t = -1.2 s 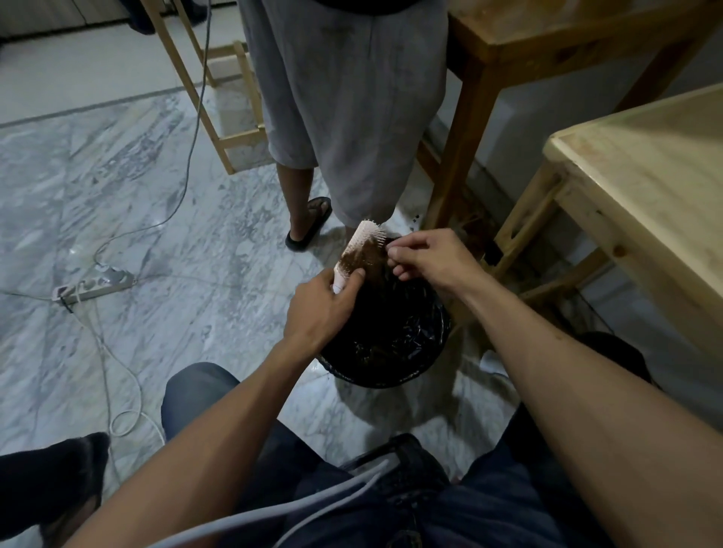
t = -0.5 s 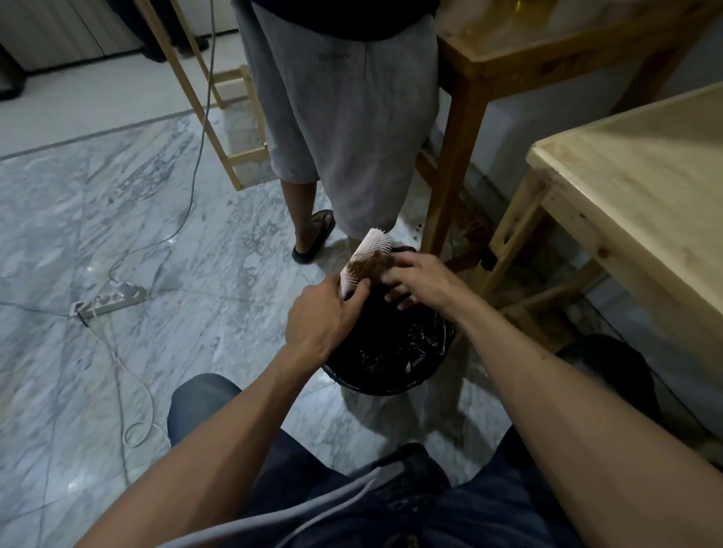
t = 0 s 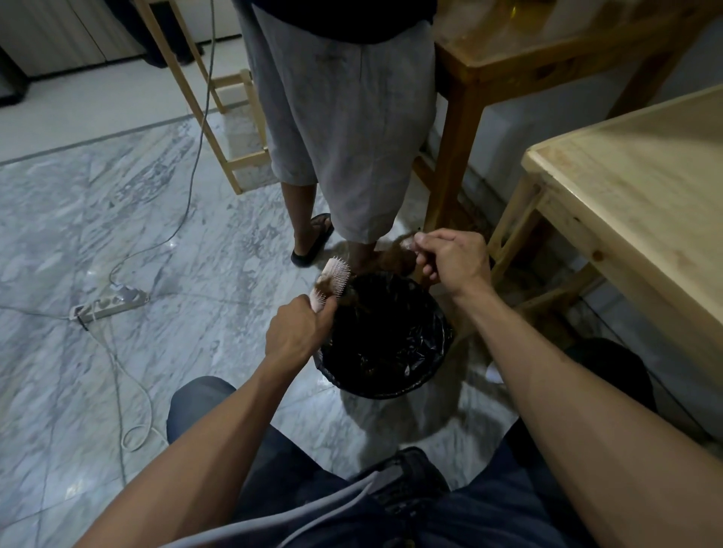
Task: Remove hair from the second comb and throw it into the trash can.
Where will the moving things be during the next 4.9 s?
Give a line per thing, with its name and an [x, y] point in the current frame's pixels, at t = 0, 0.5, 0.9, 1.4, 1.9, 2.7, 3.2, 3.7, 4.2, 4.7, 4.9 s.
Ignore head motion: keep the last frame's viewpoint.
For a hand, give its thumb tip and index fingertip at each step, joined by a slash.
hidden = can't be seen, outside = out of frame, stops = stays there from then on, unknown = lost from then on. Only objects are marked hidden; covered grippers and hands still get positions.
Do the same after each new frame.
pink hairbrush: [328, 286] [360, 265] [340, 282] [364, 255] [336, 277] [353, 257] [371, 255] [338, 265] [359, 256] [371, 254] [340, 265]
clump of brown hair: [391, 260] [364, 274] [393, 257] [374, 275] [382, 305] hidden hidden hidden hidden hidden hidden
left hand: [335, 294]/[313, 319] [362, 283]/[334, 296] [343, 293]/[317, 307] [367, 272]/[338, 285] [340, 290]/[312, 307] [351, 279]/[329, 288] [362, 277]/[348, 280] [327, 283]/[311, 294] [352, 275]/[335, 289] [359, 276]/[343, 294] [336, 284]/[320, 299]
right hand: [421, 234]/[411, 247] [370, 264]/[376, 262] [415, 228]/[413, 229] [372, 278]/[370, 273] [403, 283]/[398, 274] [389, 242]/[387, 251] [381, 283]/[390, 235] [411, 233]/[404, 233] [366, 261]/[365, 257] [378, 252]/[377, 259] [392, 241]/[389, 247]

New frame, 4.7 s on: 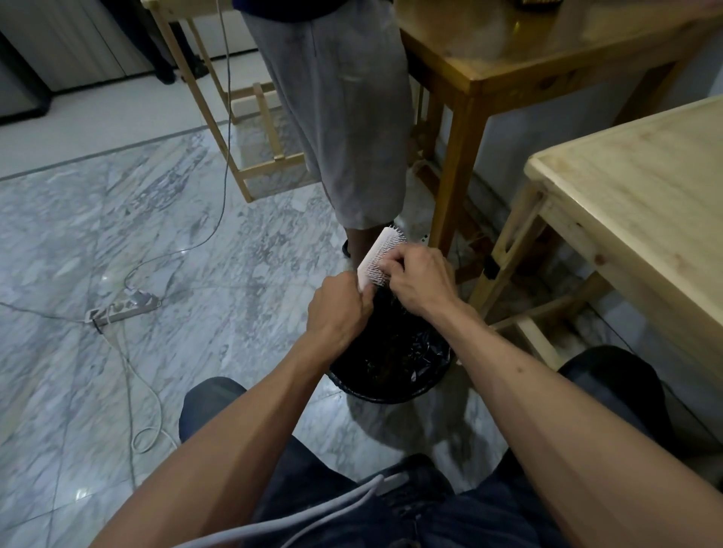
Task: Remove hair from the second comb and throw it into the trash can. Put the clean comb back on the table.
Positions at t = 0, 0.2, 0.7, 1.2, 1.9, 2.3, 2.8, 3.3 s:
pink hairbrush: [377, 259] [348, 270] [370, 265] [387, 259] [511, 113] outside outside outside
left hand: [366, 281]/[350, 297] [343, 288]/[328, 303] [369, 289]/[348, 297] [379, 287]/[369, 292] [474, 169]/[478, 175] outside outside outside
right hand: [384, 257]/[384, 263] [398, 246]/[396, 252] [387, 259]/[398, 243] [412, 242]/[404, 244] [583, 66]/[571, 85] outside outside outside

